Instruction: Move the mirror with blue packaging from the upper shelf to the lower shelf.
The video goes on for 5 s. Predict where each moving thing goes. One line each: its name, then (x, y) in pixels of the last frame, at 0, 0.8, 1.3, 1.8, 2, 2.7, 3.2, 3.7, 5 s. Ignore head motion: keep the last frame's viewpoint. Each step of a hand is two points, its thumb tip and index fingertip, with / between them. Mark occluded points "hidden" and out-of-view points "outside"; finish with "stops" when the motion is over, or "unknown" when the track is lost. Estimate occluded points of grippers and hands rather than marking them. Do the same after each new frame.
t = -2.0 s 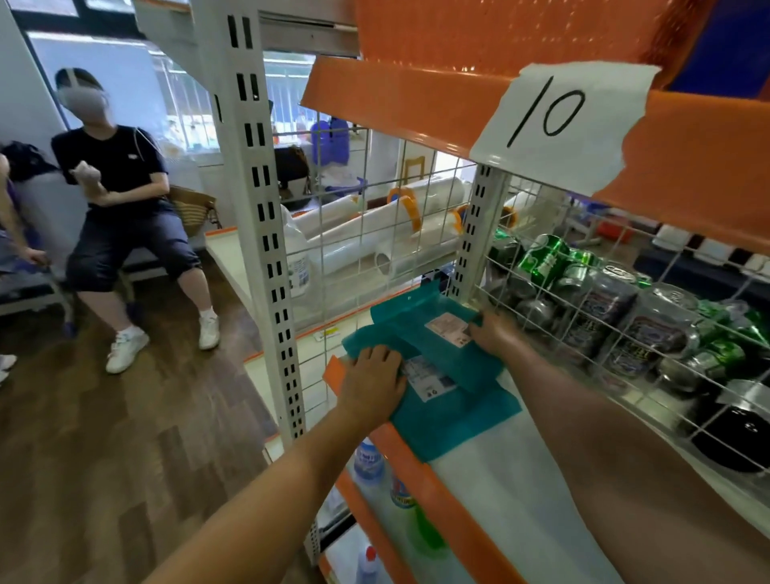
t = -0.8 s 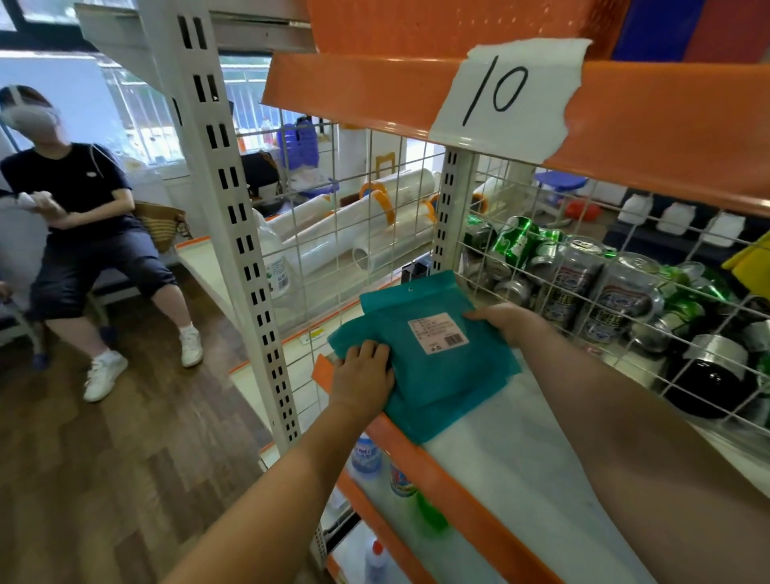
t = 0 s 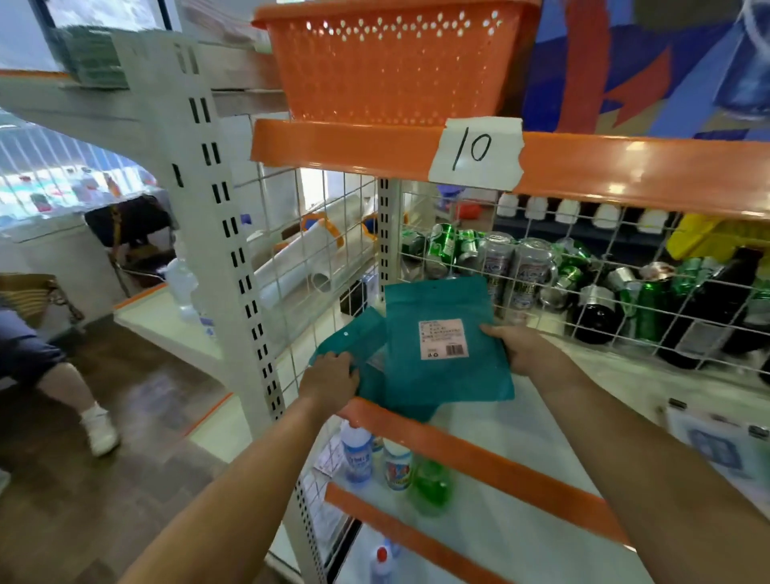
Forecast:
teal packet with orange-rimmed mirror: (444, 342) (518, 393) (560, 531) outside outside outside outside outside outside
left hand: (354, 364)/(350, 363) (403, 386)/(403, 389) (430, 528)/(428, 532) outside outside outside outside outside outside
right hand: (475, 329)/(467, 328) (570, 396)/(556, 390) (629, 549)/(610, 530) outside outside outside outside outside outside

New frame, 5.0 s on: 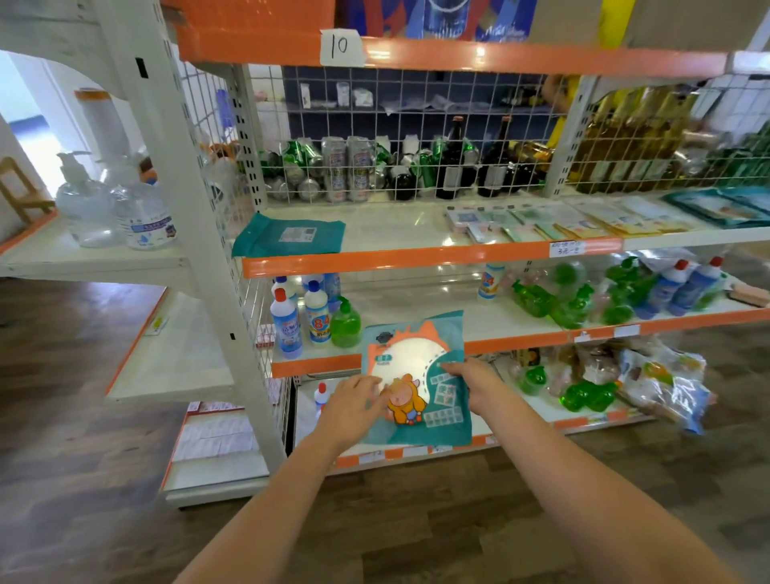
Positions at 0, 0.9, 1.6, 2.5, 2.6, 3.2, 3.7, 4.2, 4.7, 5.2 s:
teal packet with orange-rimmed mirror: (416, 379) (516, 343) (659, 351) outside outside outside outside outside outside outside
left hand: (387, 388)/(380, 376) (459, 335)/(449, 338) (602, 321)/(593, 329) outside outside outside outside outside outside outside
right hand: (436, 371)/(438, 366) (547, 343)/(548, 339) (701, 354)/(701, 352) outside outside outside outside outside outside outside

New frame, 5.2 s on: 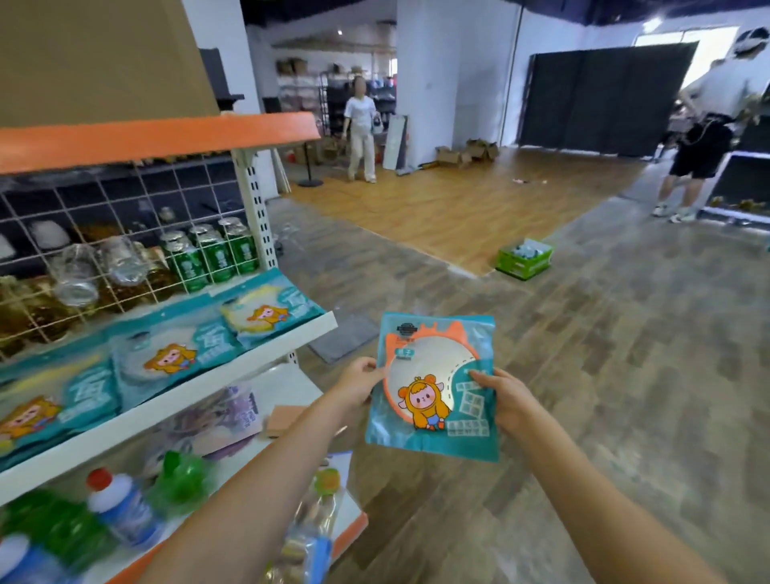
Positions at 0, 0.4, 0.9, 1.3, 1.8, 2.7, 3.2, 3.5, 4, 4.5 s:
teal packet with orange-rimmed mirror: (434, 385) (378, 329) (295, 294) (273, 297) (276, 303) (270, 289) hidden hidden hidden hidden
left hand: (389, 366)/(387, 369) (338, 315)/(338, 320) (255, 298)/(257, 297) (232, 299)/(238, 306) (233, 308)/(221, 321) (97, 415)/(50, 431) outside unknown
right hand: (465, 380)/(466, 379) (403, 320)/(403, 321) (359, 278)/(355, 277) (332, 274)/(333, 282) (319, 280)/(315, 288) (117, 349)/(101, 352) outside outside unknown

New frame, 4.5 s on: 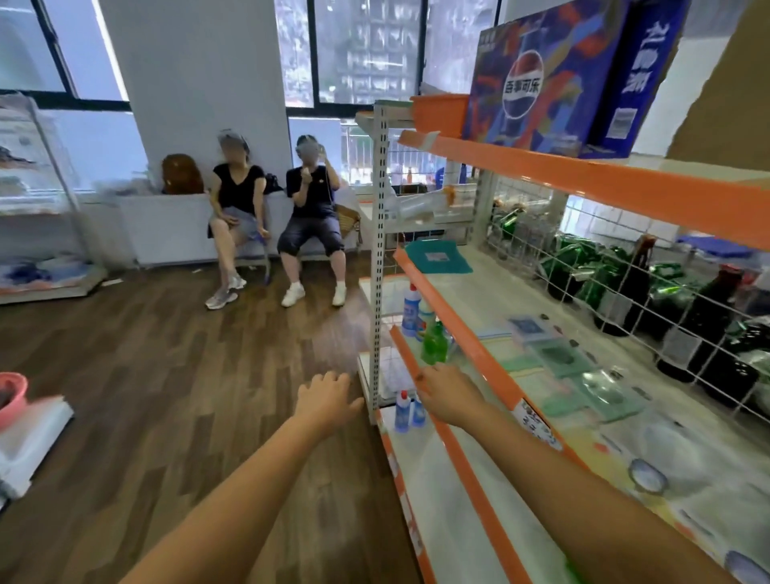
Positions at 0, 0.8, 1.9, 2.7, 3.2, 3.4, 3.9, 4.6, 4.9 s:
teal packet with gray-rimmed mirror: (436, 256) (436, 256) (442, 269) (457, 261) (470, 261) (463, 276) (430, 311) (385, 326) (377, 334)
left hand: (362, 389)/(348, 376) (378, 283)/(374, 278) (416, 256)/(414, 253) (415, 251)/(417, 253) (423, 255)/(427, 255) (419, 266)/(424, 268) (406, 301)/(414, 303) (377, 315)/(379, 325) (360, 332)/(371, 338)
right hand: (419, 379)/(416, 369) (418, 271)/(421, 272) (458, 255)/(467, 259) (469, 251)/(473, 258) (486, 261)/(487, 265) (478, 281)/(476, 284) (445, 320)/(441, 320) (391, 342)/(387, 342) (379, 345)/(382, 348)

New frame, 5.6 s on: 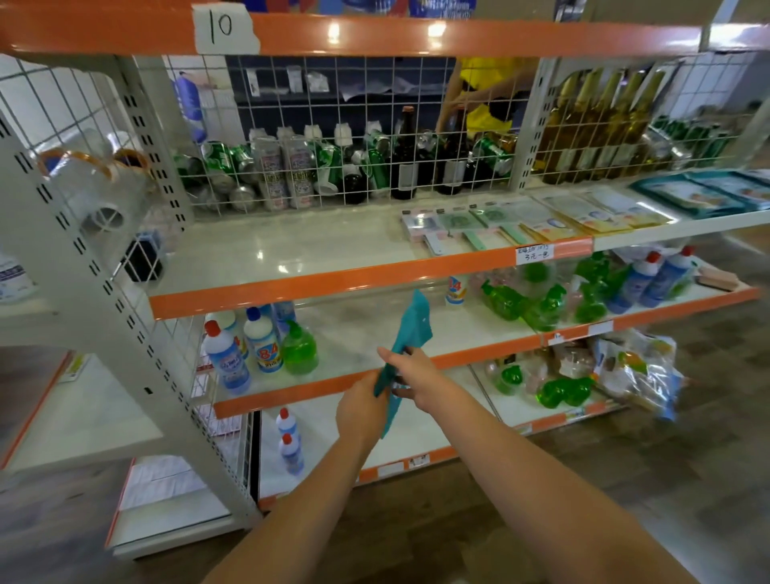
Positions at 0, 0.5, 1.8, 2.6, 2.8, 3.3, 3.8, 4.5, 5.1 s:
teal packet with gray-rimmed mirror: (405, 349) (419, 384) outside outside outside outside outside outside outside
left hand: (387, 381)/(387, 372) (437, 417)/(435, 394) (701, 347)/(680, 343) outside outside outside outside outside (761, 178)/(750, 182)
right hand: (378, 350)/(392, 354) (443, 389)/(441, 378) outside outside outside outside outside outside outside

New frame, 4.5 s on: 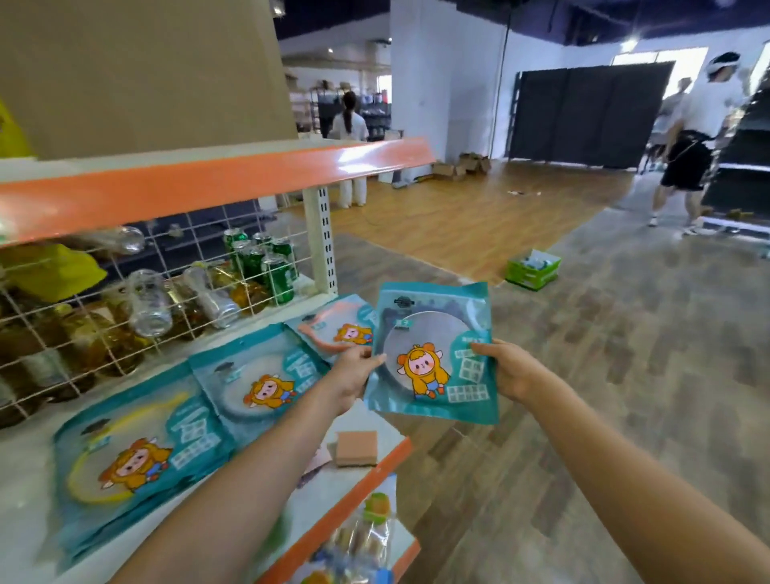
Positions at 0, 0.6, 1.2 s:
teal packet with gray-rimmed mirror: (432, 352) (286, 356) (264, 375)
left hand: (383, 358)/(389, 360) (245, 376)/(246, 377) (215, 394)/(215, 403)
right hand: (465, 351)/(462, 350) (353, 308)/(345, 312) (326, 334)/(320, 336)

